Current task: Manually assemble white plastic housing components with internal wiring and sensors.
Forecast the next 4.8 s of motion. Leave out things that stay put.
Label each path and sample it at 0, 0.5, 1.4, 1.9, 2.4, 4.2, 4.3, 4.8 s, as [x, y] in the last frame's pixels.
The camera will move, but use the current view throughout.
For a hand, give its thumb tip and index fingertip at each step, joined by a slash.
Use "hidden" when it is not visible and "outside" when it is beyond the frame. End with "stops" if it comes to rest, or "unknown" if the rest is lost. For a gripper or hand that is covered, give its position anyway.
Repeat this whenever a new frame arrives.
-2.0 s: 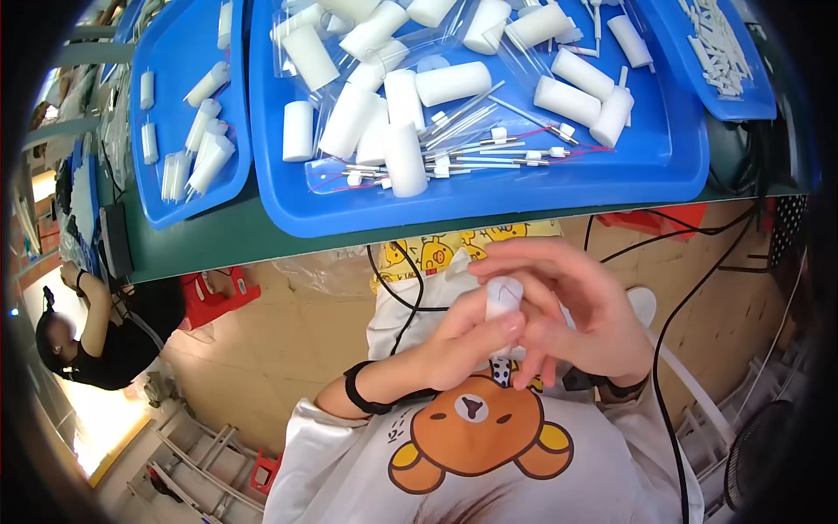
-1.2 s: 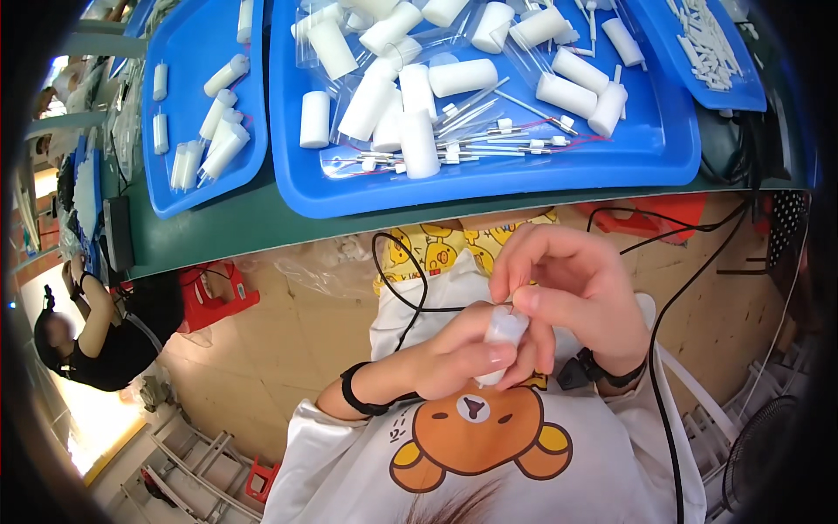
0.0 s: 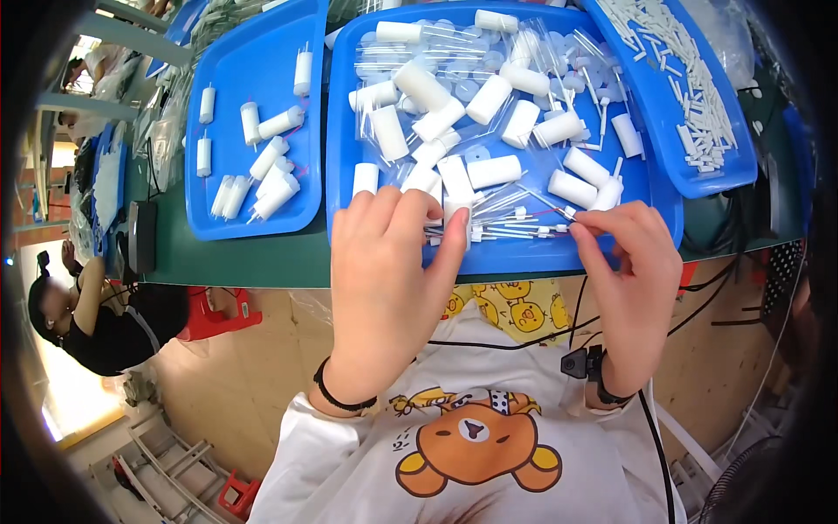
white foam cylinder: [457, 214] [465, 228] [471, 226] [492, 267] [506, 273] [501, 269] [489, 260] [478, 257]
thin sensor rod with red wire: [553, 204] [565, 198] [580, 251] [576, 284] [563, 287] [602, 237] [551, 197] hidden
left hand: [450, 217]/[437, 222] [468, 245]/[453, 220] [476, 244]/[481, 186] [496, 284]/[497, 220] [508, 281]/[508, 232] [494, 269]/[492, 230] [477, 256]/[479, 221] [467, 255]/[468, 223]
right hand: [585, 235]/[592, 224] [591, 216]/[599, 208] [597, 266]/[580, 246] [575, 295]/[571, 270] [555, 294]/[534, 272] [594, 227]/[596, 201] [572, 212]/[580, 191] [584, 151]/[593, 137]

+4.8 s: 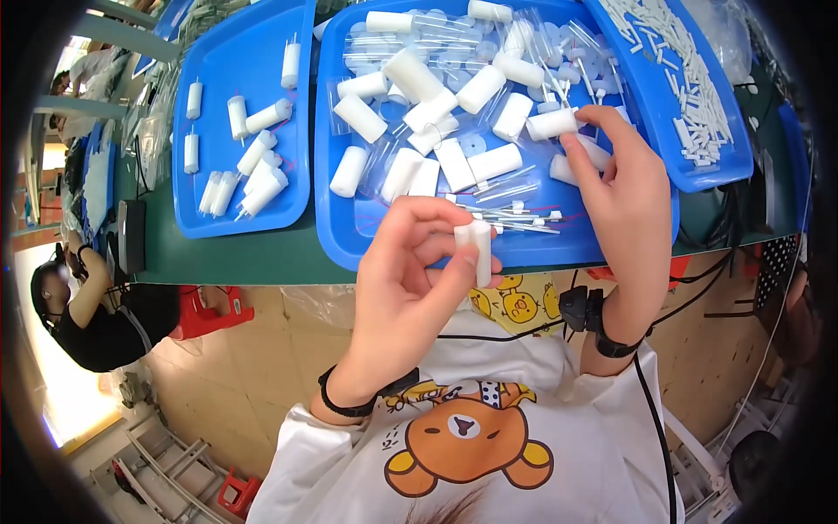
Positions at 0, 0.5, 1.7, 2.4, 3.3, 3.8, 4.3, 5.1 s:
white foam cylinder: [474, 252] [476, 250] [474, 250] [501, 264] [490, 258] [504, 277] stops
thin sensor rod with red wire: hidden hidden [554, 256] [528, 254] [502, 295] [510, 313] [520, 322] hidden
translucent round end cap: hidden hidden [593, 245] [542, 216] [516, 259] [523, 262] [538, 282] [526, 258]
left hand: [462, 249]/[463, 217] [464, 250]/[466, 217] [467, 247]/[463, 211] [494, 265]/[485, 228] [492, 271]/[478, 226] [511, 291]/[501, 243] [506, 291]/[496, 243] [510, 290]/[500, 238]
right hand: [581, 143]/[590, 129] [577, 134]/[593, 116] [606, 268]/[577, 200] [557, 216]/[528, 198] [516, 279]/[507, 244] [521, 273]/[522, 237] [528, 299]/[541, 259] [522, 277]/[540, 238]

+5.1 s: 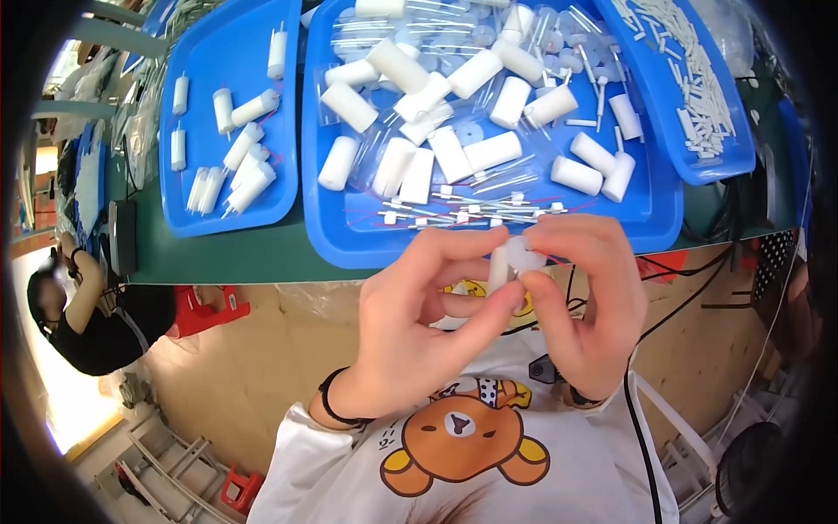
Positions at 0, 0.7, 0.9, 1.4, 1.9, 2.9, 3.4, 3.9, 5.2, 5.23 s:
white foam cylinder: [503, 269] [416, 197] [395, 205] [403, 217] [405, 217] [405, 227] [405, 227] [411, 244] stops
translucent round end cap: [525, 254] [416, 178] [392, 179] [403, 193] [408, 193] [410, 202] [412, 204] [420, 224] stops
left hand: [508, 288]/[498, 232] [417, 202]/[395, 167] [390, 206]/[378, 170] [400, 213]/[385, 180] [402, 219]/[390, 178] [402, 232]/[393, 184] [402, 234]/[396, 184] [407, 242]/[400, 199] stops
right hand: [521, 274]/[541, 233] [564, 159]/[590, 103] [489, 196]/[501, 117] [534, 114]/[557, 58] [545, 120]/[570, 72] [542, 103]/[572, 59] [535, 99]/[573, 62] [549, 102]/[585, 60] [546, 113]/[573, 68] [543, 114]/[571, 69]

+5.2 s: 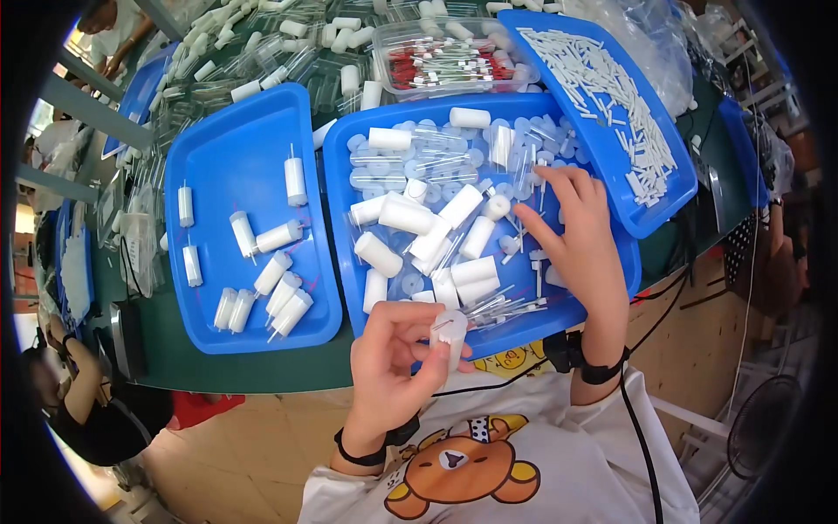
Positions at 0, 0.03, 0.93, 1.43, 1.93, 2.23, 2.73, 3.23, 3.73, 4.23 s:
white foam cylinder: [446, 341] [446, 342] [446, 340] [441, 346] [413, 357] [414, 362] [423, 345] [428, 342] [423, 365] [428, 350]
translucent round end cap: [450, 325] [450, 325] [448, 322] [444, 329] [415, 342] [414, 347] [424, 332] [428, 330] [423, 357] [427, 347]
left hand: [443, 342]/[436, 309] [443, 342]/[436, 309] [441, 343]/[434, 306] [440, 349]/[444, 312] [406, 361]/[424, 324] [412, 368]/[421, 330] [450, 359]/[451, 325] [453, 355]/[456, 324] [455, 355]/[458, 342] [462, 336]/[456, 316]
right hand: [526, 213]/[544, 170] [524, 214]/[542, 171] [554, 201]/[576, 169] [532, 173]/[565, 136] [516, 166]/[554, 135] [526, 152]/[549, 136] [537, 149]/[531, 148] [533, 147]/[544, 132] [507, 357]/[514, 302] [497, 380]/[499, 352]

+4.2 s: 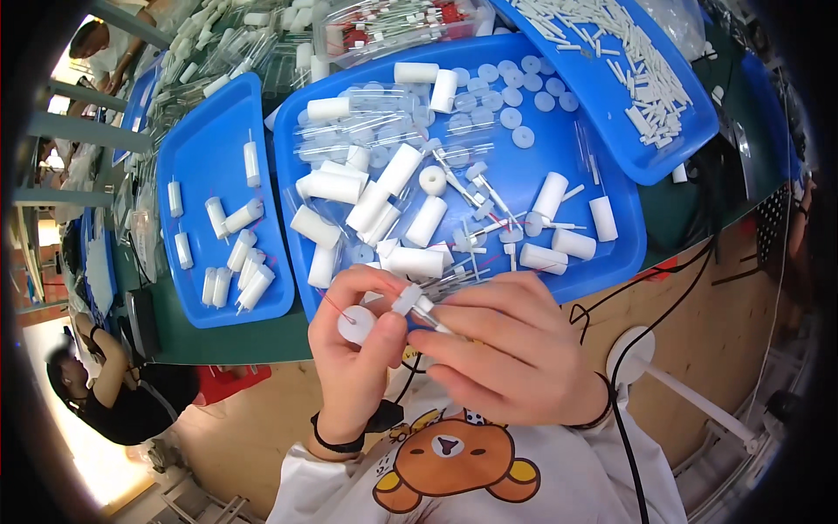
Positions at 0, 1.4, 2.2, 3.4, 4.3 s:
white foam cylinder: [356, 326] [382, 325] [389, 328] [392, 322] [394, 323]
translucent round end cap: [355, 322] [383, 319] [390, 323] [396, 315] [398, 318]
capped sensor rod with red wire: [414, 304] [429, 309] [441, 311] [438, 300] [438, 300]
thin white stick: hidden hidden [483, 307] [472, 309] [462, 305]
left hand: [394, 312]/[393, 288] [443, 330]/[416, 286] [451, 334]/[434, 289] [447, 318]/[430, 284] [446, 317]/[432, 284]
right hand: [447, 366]/[434, 333] [475, 232]/[475, 218] [515, 309]/[517, 283] [525, 321]/[516, 305] [515, 316]/[498, 301]

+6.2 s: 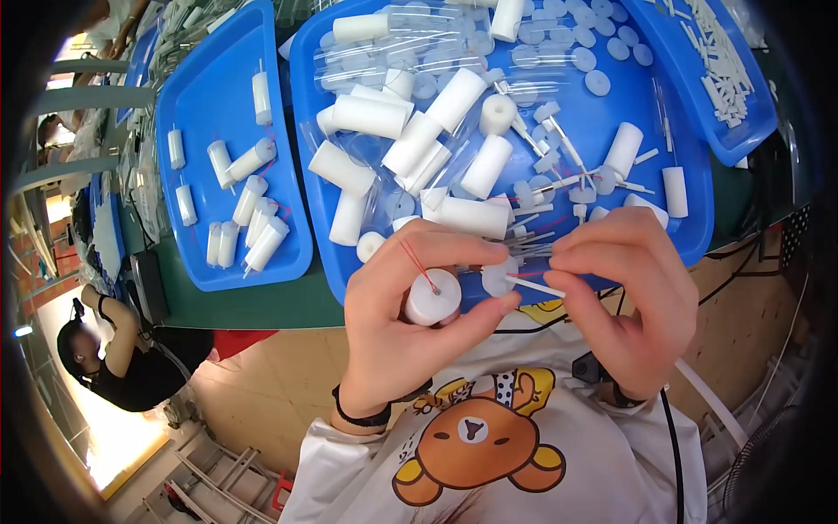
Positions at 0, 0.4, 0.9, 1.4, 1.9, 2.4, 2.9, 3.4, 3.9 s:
white foam cylinder: [432, 297] [431, 295] [432, 295] [429, 295] [425, 289] [417, 283] [426, 280] [469, 279] [495, 315]
translucent round end cap: [436, 291] [435, 287] [434, 286] [432, 286] [428, 277] [417, 269] [428, 262] [474, 248] [514, 288]
capped sensor rod with red wire: [499, 276] [497, 273] [499, 276] [496, 276] [491, 278] [478, 285] [487, 272] [596, 137] [596, 137]
thin white stick: [534, 286] [533, 281] [516, 280] hidden hidden hidden hidden hidden hidden
left hand: [507, 300]/[491, 254] [506, 298]/[487, 249] [507, 302]/[491, 254] [503, 301]/[487, 253] [502, 306]/[481, 255] [475, 275]/[474, 244] [479, 282]/[457, 219] [467, 288]/[475, 204] [493, 363]/[458, 288]
right hand: [568, 283]/[572, 261] [581, 304]/[589, 283] [552, 317]/[553, 282] [527, 320]/[530, 277] [505, 329]/[516, 272] [483, 332]/[509, 309] [497, 296]/[502, 246] [638, 195]/[657, 152] [496, 356]/[532, 274]

